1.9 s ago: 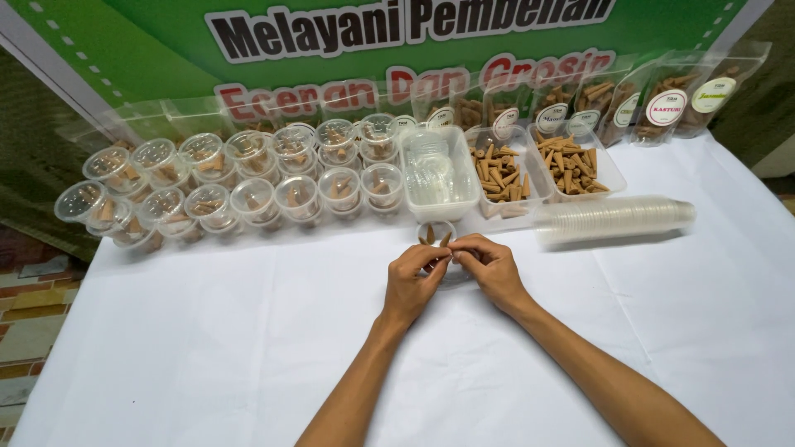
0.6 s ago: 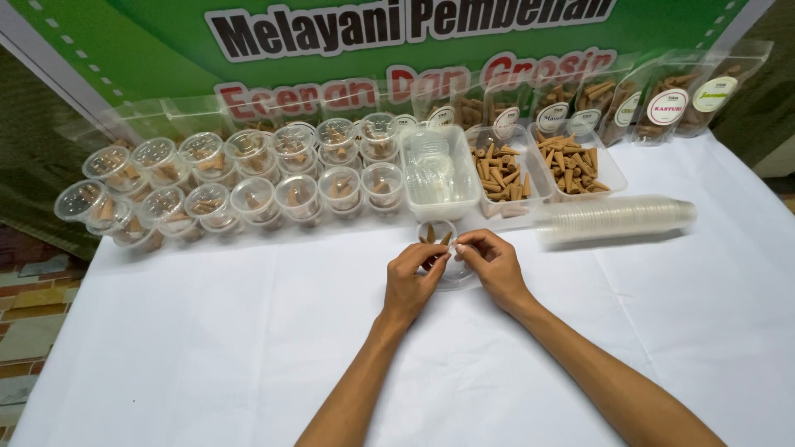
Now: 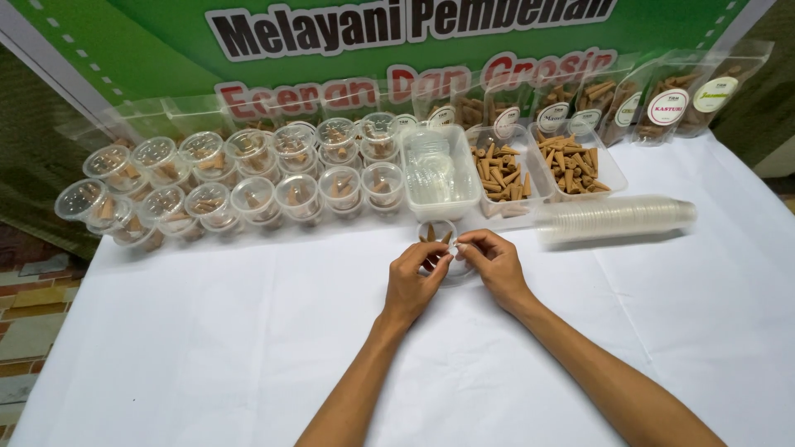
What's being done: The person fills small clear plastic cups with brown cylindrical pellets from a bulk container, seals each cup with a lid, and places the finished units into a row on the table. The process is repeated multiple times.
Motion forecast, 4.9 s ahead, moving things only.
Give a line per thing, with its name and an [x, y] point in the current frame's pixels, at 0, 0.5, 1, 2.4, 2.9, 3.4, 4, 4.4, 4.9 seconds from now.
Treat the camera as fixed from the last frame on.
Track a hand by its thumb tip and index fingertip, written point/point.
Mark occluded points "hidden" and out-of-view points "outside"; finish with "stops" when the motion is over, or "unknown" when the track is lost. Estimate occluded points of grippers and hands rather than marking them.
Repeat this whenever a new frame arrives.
clear round plastic lid: [455, 258] [453, 264] [452, 264] [475, 242] [450, 235] [438, 243] [436, 244] [436, 241] [446, 237]
left hand: [450, 256]/[448, 249] [451, 256]/[452, 250] [450, 256]/[452, 253] [447, 256]/[428, 246] [452, 263]/[436, 248] [454, 261]/[432, 242] [449, 257]/[432, 242] [449, 254]/[431, 241] [447, 256]/[431, 233]
right hand: [460, 248]/[456, 239] [456, 254]/[451, 245] [456, 253]/[450, 246] [495, 225]/[492, 218] [459, 245]/[451, 226] [447, 254]/[437, 230] [444, 255]/[434, 231] [443, 254]/[431, 228] [463, 244]/[456, 221]

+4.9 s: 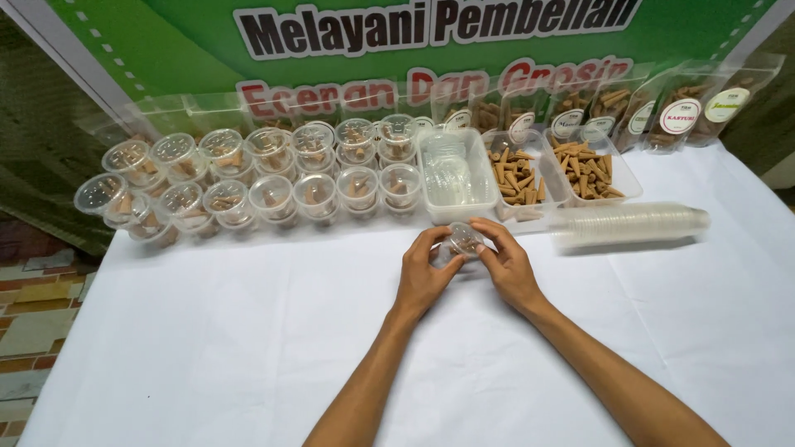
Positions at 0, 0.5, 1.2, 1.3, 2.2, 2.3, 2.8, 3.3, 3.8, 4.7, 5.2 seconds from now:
clear plastic cup: [462, 245] [461, 245] [449, 256] [451, 259] [449, 259] [451, 262] [449, 256] [453, 254] [454, 255] [457, 262] [349, 257]
clear round plastic lid: [463, 238] [463, 241] [450, 257] [453, 259] [450, 259] [452, 262] [449, 255] [452, 252] [455, 254] [458, 260] [349, 252]
left hand: [465, 257]/[449, 234] [464, 261]/[449, 231] [437, 241]/[444, 232] [439, 242]/[449, 233] [441, 243]/[446, 236] [444, 244]/[451, 237] [440, 243]/[443, 234] [447, 247]/[442, 223] [446, 241]/[445, 235] [448, 245]/[452, 237] [320, 238]/[335, 232]
right hand: [480, 246]/[473, 223] [466, 251]/[473, 229] [454, 273]/[458, 243] [454, 280]/[459, 243] [456, 274]/[457, 245] [454, 278]/[457, 245] [463, 263]/[463, 250] [460, 269]/[464, 244] [459, 272]/[466, 246] [454, 280]/[457, 244] [346, 282]/[349, 242]

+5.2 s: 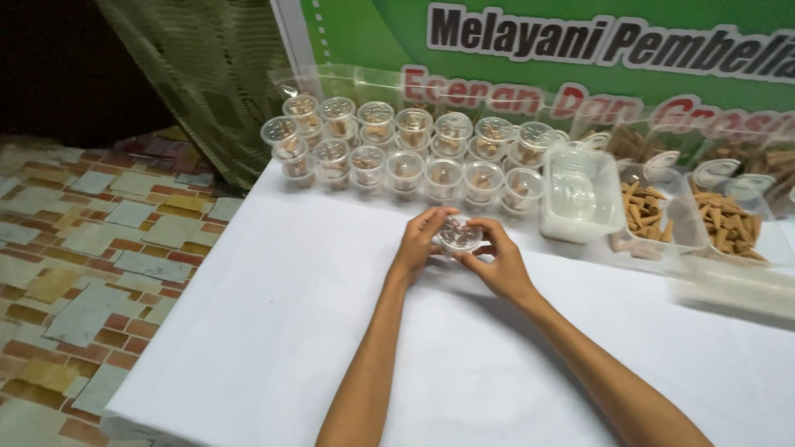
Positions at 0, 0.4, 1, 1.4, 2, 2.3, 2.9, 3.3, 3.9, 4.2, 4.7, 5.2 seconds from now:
clear plastic cup: [458, 237] [339, 161] [319, 139] stops
clear round plastic lid: [460, 232] [338, 154] [318, 131] stops
left hand: [445, 211]/[456, 210] [311, 191]/[325, 190] [322, 194]/[329, 194] [324, 193]/[332, 194] [334, 196]/[340, 198] [392, 215]/[393, 223] [457, 255]/[459, 245] [504, 275]/[515, 261] [630, 297]/[637, 284] [696, 294]/[686, 276] [693, 301]/[702, 301] [679, 299]/[681, 293]
right hand: [455, 256]/[468, 222] [329, 177]/[341, 145] [308, 156]/[318, 128] [318, 163]/[326, 129] [412, 227]/[406, 212] [474, 260]/[468, 248] [489, 268]/[488, 252] [511, 267]/[501, 249] [645, 297]/[640, 278] [710, 297]/[718, 276] [708, 302]/[706, 277] [705, 300]/[706, 277]

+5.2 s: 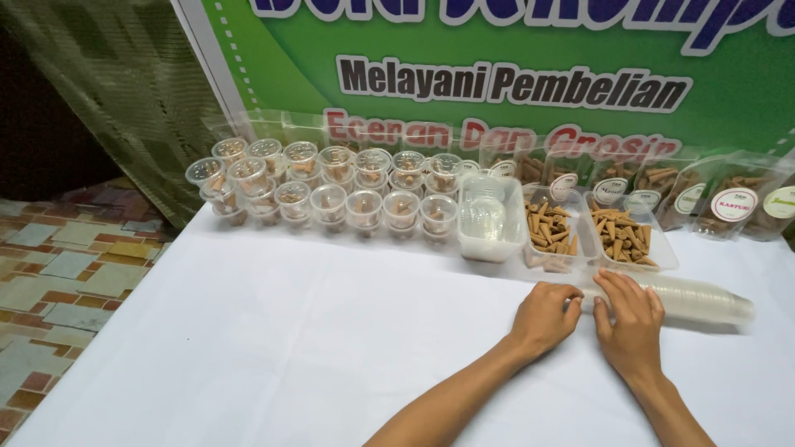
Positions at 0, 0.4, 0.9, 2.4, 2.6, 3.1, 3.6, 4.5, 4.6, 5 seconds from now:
clear plastic cup: [579, 297] [540, 284] [521, 274] [518, 276] [526, 276] [527, 278] [525, 278] [532, 273] stops
brown cone pellet: hidden hidden hidden [553, 212] [536, 251] hidden hidden [520, 271] stops
left hand: [576, 302]/[580, 297] [536, 292]/[534, 290] [528, 292]/[519, 286] [523, 289]/[520, 272] [525, 291]/[521, 261] stops
right hand: [600, 301]/[596, 280] [576, 294]/[572, 272] [543, 288]/[538, 280] [548, 219]/[554, 208] [542, 254]/[535, 244] [533, 283]/[528, 287] [533, 284]/[529, 288] [569, 247]/[565, 240] [569, 247]/[561, 243] [567, 245]/[558, 241]

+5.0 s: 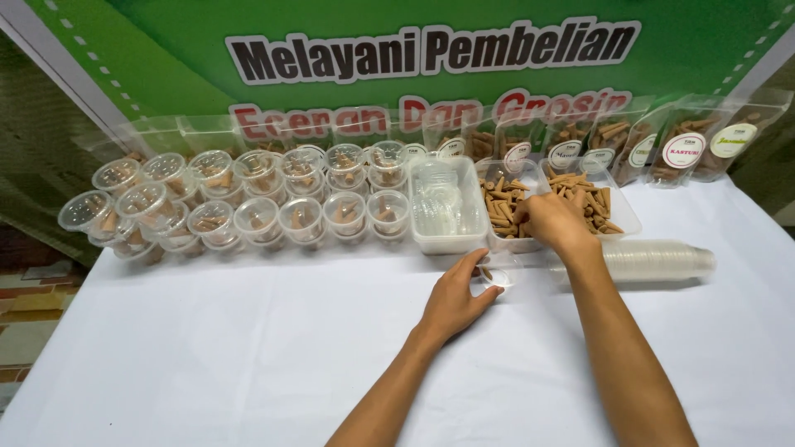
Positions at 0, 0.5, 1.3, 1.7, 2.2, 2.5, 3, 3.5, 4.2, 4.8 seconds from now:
brown cone pellet: [515, 219] [518, 221] hidden hidden [496, 278] [495, 279] [498, 277] [496, 278] [495, 277] hidden
brown cone pellet: hidden hidden hidden hidden hidden hidden hidden [495, 224] [513, 203] [498, 277]
right hand: [530, 228]/[519, 224] [525, 227]/[517, 220] [500, 286]/[498, 286] [501, 284]/[495, 283] [510, 260]/[500, 256] [512, 224]/[506, 218] [499, 229]/[491, 223] [496, 230]/[488, 221] [519, 215]/[509, 200] [513, 281]/[507, 274]

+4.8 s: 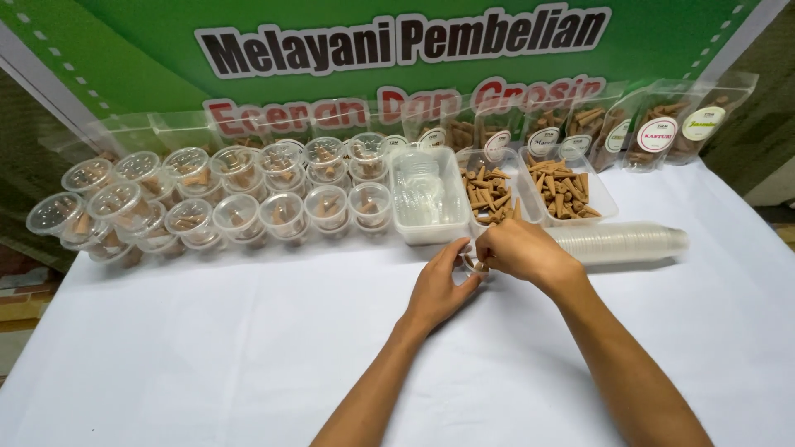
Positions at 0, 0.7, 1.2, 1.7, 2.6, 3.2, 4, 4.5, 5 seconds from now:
brown cone pellet: hidden hidden hidden [493, 213] [484, 259] [484, 261] [483, 263] hidden hidden
right hand: [494, 267]/[489, 260] [511, 235]/[499, 228] [502, 216]/[491, 214] [500, 216]/[491, 213] [494, 263]/[492, 261] [498, 260]/[495, 259] [488, 229]/[482, 226] [439, 214]/[436, 197] [441, 220]/[434, 197]

